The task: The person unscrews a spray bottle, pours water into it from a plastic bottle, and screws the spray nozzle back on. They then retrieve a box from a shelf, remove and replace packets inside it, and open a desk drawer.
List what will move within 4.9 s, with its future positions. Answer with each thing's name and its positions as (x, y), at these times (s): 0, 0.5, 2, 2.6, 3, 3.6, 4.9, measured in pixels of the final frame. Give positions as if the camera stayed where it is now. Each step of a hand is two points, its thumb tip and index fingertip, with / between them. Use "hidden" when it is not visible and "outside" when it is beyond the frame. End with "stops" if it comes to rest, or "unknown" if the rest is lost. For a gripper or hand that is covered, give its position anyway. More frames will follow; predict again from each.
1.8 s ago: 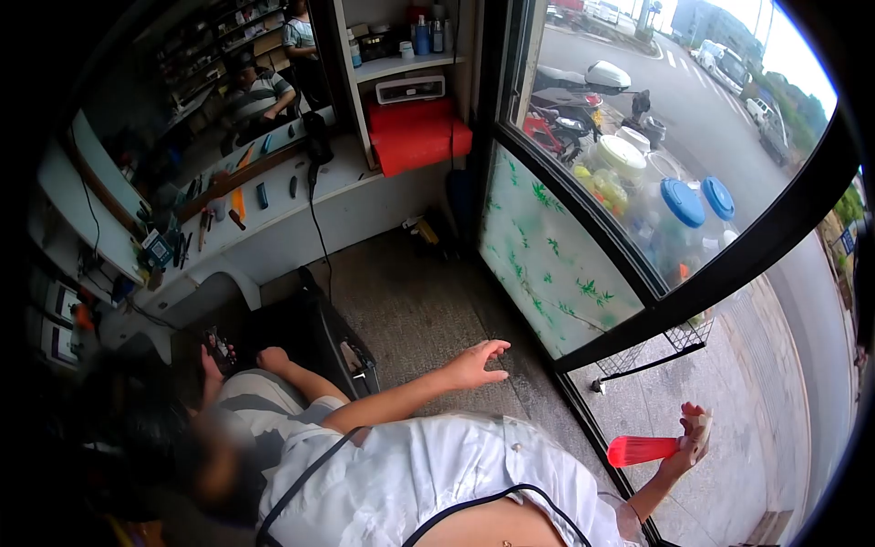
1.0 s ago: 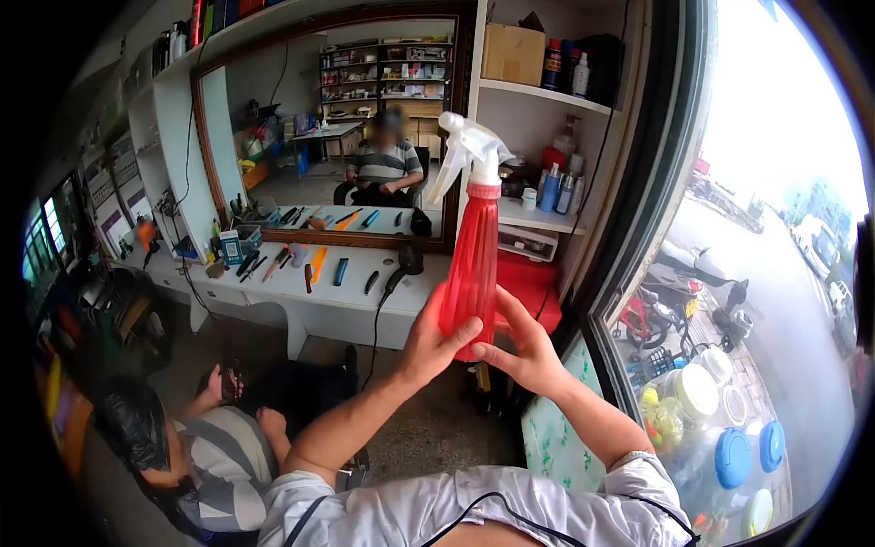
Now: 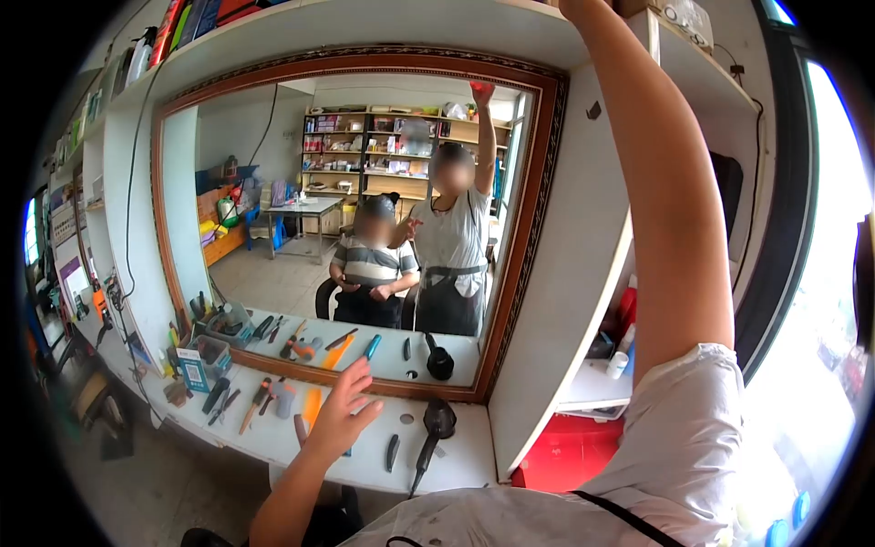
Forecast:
red spray bottle with white nozzle: (570, 37) outside outside hidden hidden hidden hidden
left hand: (381, 408)/(363, 361) (341, 402)/(326, 365) (375, 417)/(371, 384) (420, 471)/(412, 443) unknown

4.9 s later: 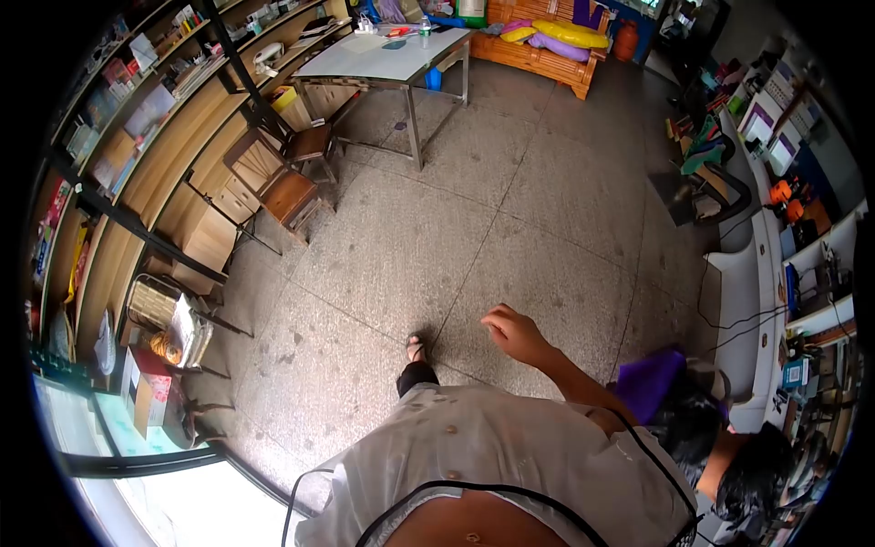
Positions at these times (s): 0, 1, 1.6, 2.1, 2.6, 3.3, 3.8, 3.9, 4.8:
clear water bottle with green label: (425, 30) (425, 30) (418, 41) (528, 36) (623, 46) (674, 63) (693, 75) (696, 77) (715, 95)
left hand: (350, 454)/(348, 455) (439, 61)/(424, 63) (425, 36)/(408, 36) (531, 37)/(527, 34) (619, 48)/(624, 48) (668, 62)/(672, 65) (687, 73)/(688, 75) (692, 75)/(694, 77) (711, 92)/(714, 97)
right hand: (492, 329)/(486, 324) (590, 200)/(589, 201) (567, 120)/(568, 123) (583, 66)/(587, 69) (624, 43)/(629, 42) (679, 61)/(682, 61) (699, 74)/(701, 75) (700, 76)/(702, 78) (717, 94)/(720, 98)

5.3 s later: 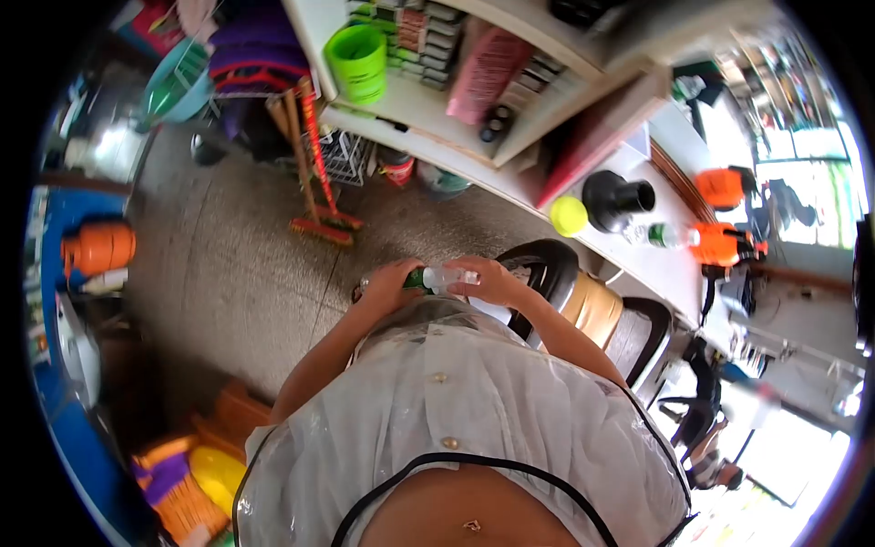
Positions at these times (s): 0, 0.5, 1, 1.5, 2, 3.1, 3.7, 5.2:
clear water bottle with green label: (429, 279) (362, 275) (364, 291) (364, 277) (370, 290) (446, 160) (436, 161) hidden
green plastic soda bottle: (449, 161) (449, 161) (460, 156) (471, 159) (392, 213) (429, 213) stops
clear water bottle with green label: (662, 235) (662, 235) (662, 235) (662, 235) (662, 235) hidden hidden (634, 342)
left hand: (419, 294)/(417, 270) (359, 290)/(348, 275) (363, 295)/(355, 285) (365, 282)/(356, 273) (372, 293)/(363, 287) (375, 272)/(364, 259) (376, 288)/(369, 274) (550, 348)/(592, 305)
right hand: (452, 289)/(448, 264) (438, 174)/(449, 162) (438, 137)/(444, 127) (451, 163)/(453, 157) (373, 202)/(371, 197) (463, 168)/(471, 158) (444, 259)/(452, 245) (675, 364)/(685, 374)

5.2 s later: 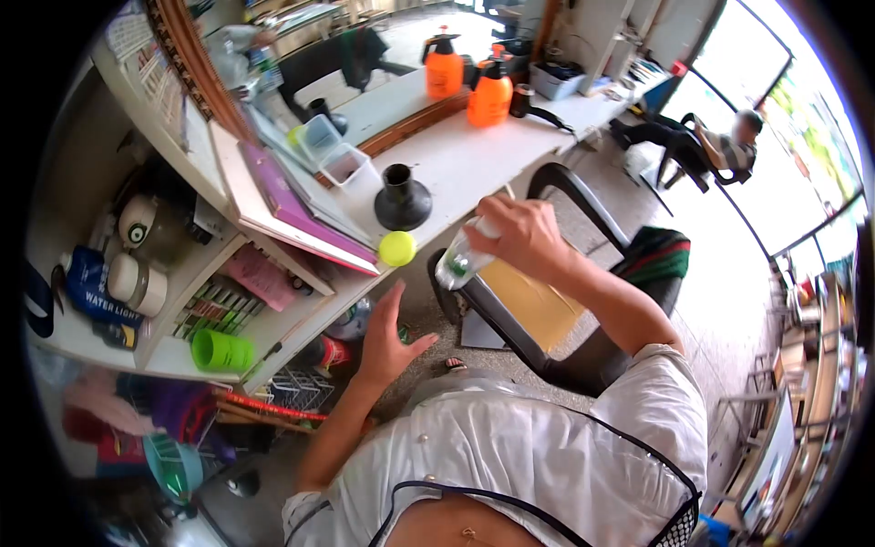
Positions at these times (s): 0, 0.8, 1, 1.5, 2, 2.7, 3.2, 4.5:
clear water bottle with green label: (463, 256) (594, 484) (624, 492) (669, 517) (697, 514) (736, 502) (750, 500) (757, 499)
small white bottle cap: hidden (668, 531) (698, 535) (755, 533) (734, 514) hidden hidden hidden
left hand: (432, 338)/(405, 292) (581, 520)/(621, 485) (609, 532)/(651, 498) outside/(732, 522) (733, 545)/(760, 540) unknown
right hand: (471, 231)/(490, 219) (650, 533)/(672, 517) (683, 546)/(695, 540) (738, 546)/(748, 541) (726, 517)/(737, 509) (723, 514)/(735, 506) stops

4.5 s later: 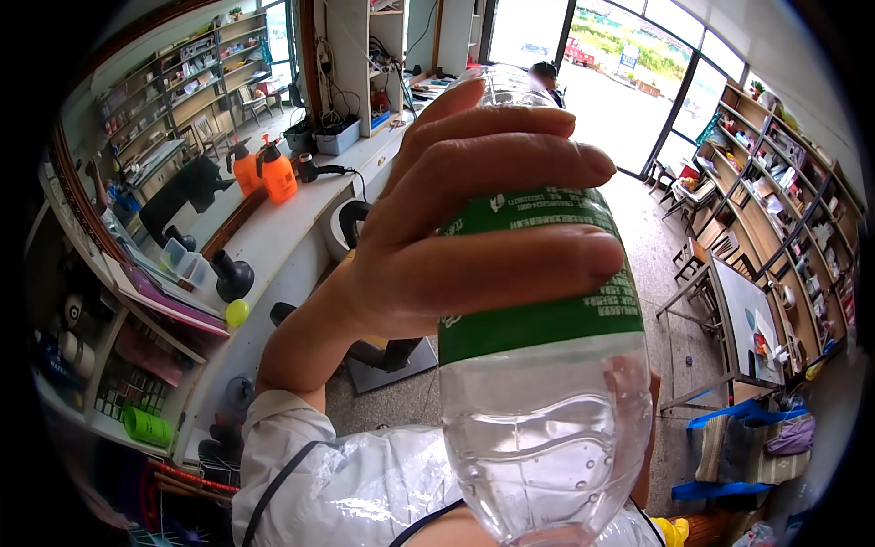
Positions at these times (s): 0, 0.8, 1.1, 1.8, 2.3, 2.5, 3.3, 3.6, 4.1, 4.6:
clear water bottle with green label: (539, 301) (539, 294) (538, 293) (536, 292) (540, 310) (529, 384) (459, 403) (406, 364) (273, 345) (222, 292)
small white bottle cap: hidden hidden hidden hidden hidden (625, 347) (525, 374) (444, 314) hidden hidden

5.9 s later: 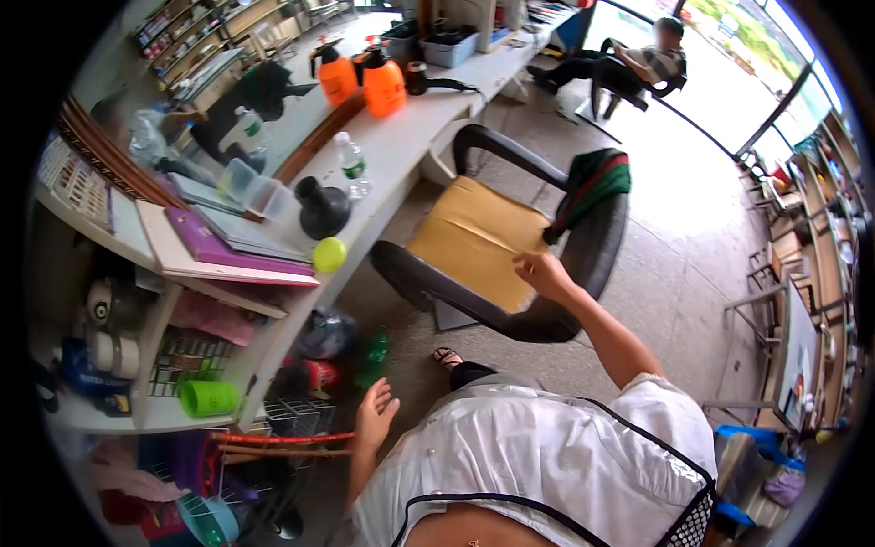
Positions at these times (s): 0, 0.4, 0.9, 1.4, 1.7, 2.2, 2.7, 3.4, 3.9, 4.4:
left hand: (396, 402)/(384, 379) (507, 357)/(505, 345) (690, 231)/(690, 228) (660, 132)/(661, 129) (643, 97)/(643, 96) (602, 45)/(600, 45) (540, 36)/(537, 35) (502, 30)/(499, 30) (505, 17)/(504, 17) outside
right hand: (517, 270)/(516, 260) (642, 300)/(640, 292) (709, 305)/(706, 302) (688, 171)/(684, 170) (663, 128)/(659, 128) (605, 8)/(601, 9) outside outside outside outside

